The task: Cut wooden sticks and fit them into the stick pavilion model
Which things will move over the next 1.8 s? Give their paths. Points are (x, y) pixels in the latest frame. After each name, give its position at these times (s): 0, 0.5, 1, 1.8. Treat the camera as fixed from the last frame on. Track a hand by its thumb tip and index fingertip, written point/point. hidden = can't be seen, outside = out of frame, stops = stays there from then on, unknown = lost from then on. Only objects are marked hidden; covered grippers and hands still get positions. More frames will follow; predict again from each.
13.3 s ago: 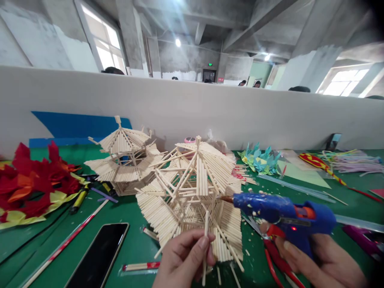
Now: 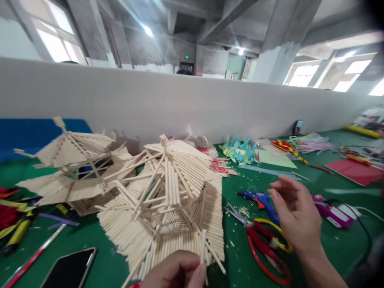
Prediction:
red and yellow handled scissors: (259, 236) (259, 236) (261, 241) (297, 259)
short wooden stick: hidden hidden (166, 275) (187, 274)
right hand: (274, 194)/(280, 180) (271, 213)/(273, 208) (274, 240)/(272, 228) (304, 272)/(284, 243)

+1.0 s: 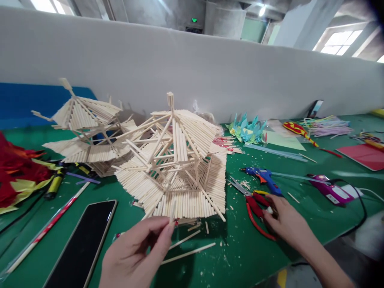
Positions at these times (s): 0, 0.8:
red and yellow handled scissors: (256, 205) (288, 216)
short wooden stick: (173, 214) (190, 215)
left hand: (172, 230)/(172, 227) (191, 229)/(195, 231)
right hand: (268, 205)/(268, 197) (292, 226)/(278, 206)

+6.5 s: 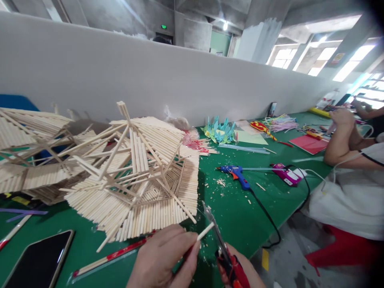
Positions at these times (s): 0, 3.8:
short wooden stick: (203, 234) (142, 164)
left hand: (195, 248)/(202, 244) (148, 176)/(150, 178)
right hand: (216, 247)/(218, 266) (146, 152)/(149, 158)

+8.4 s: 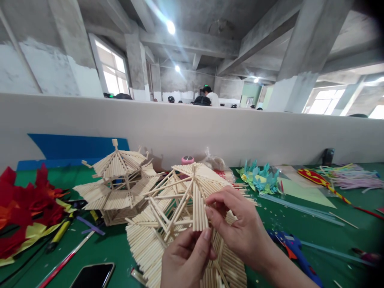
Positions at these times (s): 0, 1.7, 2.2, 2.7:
right hand: (213, 209)/(207, 205) (221, 242)/(207, 226) (217, 232)/(204, 221) (217, 230)/(204, 218)

